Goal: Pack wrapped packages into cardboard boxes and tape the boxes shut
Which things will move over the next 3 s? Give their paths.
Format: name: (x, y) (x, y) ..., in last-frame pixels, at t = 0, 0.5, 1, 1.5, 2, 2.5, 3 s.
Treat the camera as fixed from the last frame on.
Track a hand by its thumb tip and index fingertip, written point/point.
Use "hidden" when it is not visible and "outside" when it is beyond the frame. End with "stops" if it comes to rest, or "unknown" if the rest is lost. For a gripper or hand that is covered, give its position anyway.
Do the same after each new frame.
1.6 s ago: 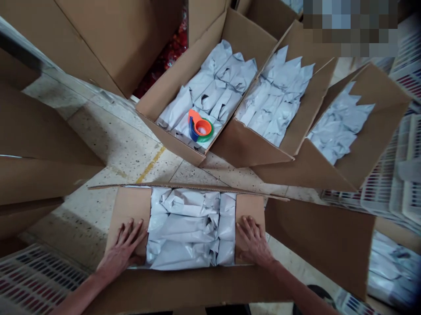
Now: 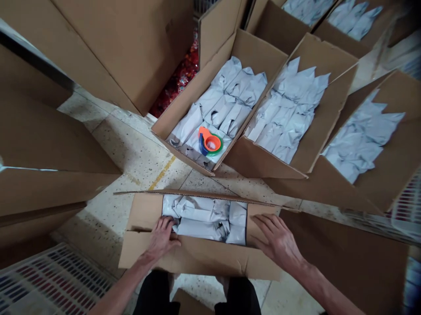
long cardboard box of packages: (204, 234) (205, 243) (208, 246) (206, 244) (198, 257) (175, 283) (181, 272)
left hand: (180, 239)/(176, 225) (179, 247)/(175, 229) (179, 249)/(174, 235) (181, 247)/(177, 221) (159, 256)/(155, 234) (83, 264)/(80, 246) outside
right hand: (249, 234)/(245, 218) (221, 228)/(209, 218) (208, 241)/(205, 225) (208, 239)/(204, 227) (218, 205)/(220, 198) (199, 230)/(198, 217) (225, 256)/(217, 241)

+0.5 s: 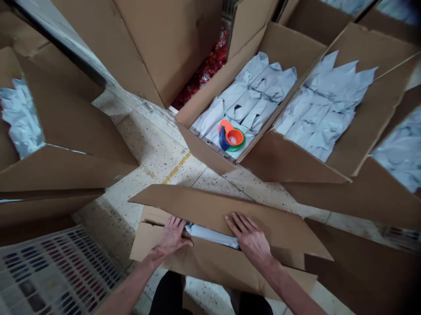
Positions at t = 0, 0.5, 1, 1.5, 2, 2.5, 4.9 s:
long cardboard box of packages: (220, 242) (224, 246) (222, 244) (214, 255) (191, 278) (195, 268) (195, 259)
bunch of white wrapped packages: hidden hidden hidden (150, 242) (150, 242) (150, 242) (154, 231)
left hand: (191, 244)/(187, 224) (191, 245)/(188, 229) (193, 244)/(191, 215) (170, 248)/(168, 224) (98, 242)/(97, 224) outside (152, 243)/(156, 248)
right hand: (239, 228)/(226, 216) (222, 241)/(220, 224) (222, 240)/(220, 225) (240, 200)/(243, 193) (215, 226)/(214, 213) (241, 261)/(233, 244) (173, 208)/(179, 194)

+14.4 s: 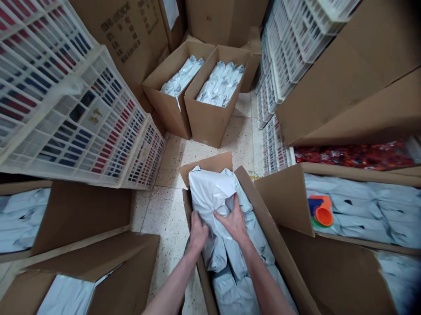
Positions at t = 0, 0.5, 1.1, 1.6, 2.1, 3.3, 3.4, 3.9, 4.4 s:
bunch of white wrapped packages: (218, 199) (229, 200) (217, 199) (220, 202) stops
left hand: (205, 222)/(199, 209) (221, 253)/(213, 231) (224, 258)/(222, 245) (216, 261)/(214, 240) (201, 214)/(206, 193) (218, 230)/(226, 221) (219, 231)/(227, 219) (220, 251)/(230, 238) (247, 224)/(250, 205)
right hand: (217, 211)/(237, 192) (233, 219)/(251, 198) (203, 216)/(214, 193) (199, 216)/(205, 197) (219, 228)/(222, 213) (229, 301)/(225, 282) (231, 311)/(226, 295) outside/(247, 300) (246, 236)/(254, 224)

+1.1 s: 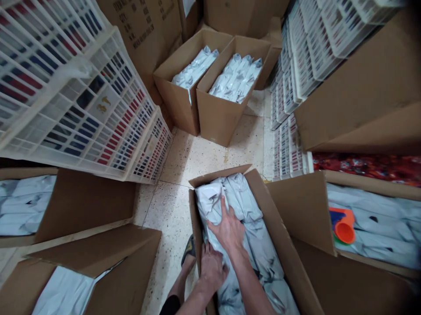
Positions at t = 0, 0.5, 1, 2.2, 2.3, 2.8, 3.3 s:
left hand: (232, 266)/(230, 251) (223, 268)/(221, 244) (208, 215)/(215, 192) (225, 234)/(234, 224) (227, 235)/(236, 223) (228, 257)/(239, 245) (258, 230)/(263, 211)
right hand: (213, 218)/(225, 195) (207, 216)/(214, 197) (228, 232)/(232, 216) (235, 312)/(231, 290) outside/(231, 305) outside/(255, 314) (256, 243)/(265, 231)

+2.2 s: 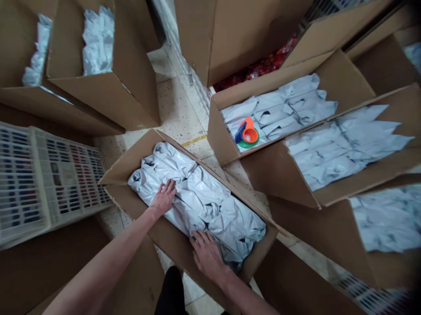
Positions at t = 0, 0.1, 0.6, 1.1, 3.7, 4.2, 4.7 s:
left hand: (170, 203)/(176, 190) (170, 202)/(175, 188) (173, 218)/(180, 203) (192, 181)/(188, 164) (157, 183)/(163, 177) (144, 216)/(160, 192) (140, 221)/(162, 191)
right hand: (194, 249)/(189, 237) (197, 254)/(192, 246) (212, 253)/(209, 238) (195, 191)/(197, 178) (225, 247)/(225, 238) stops

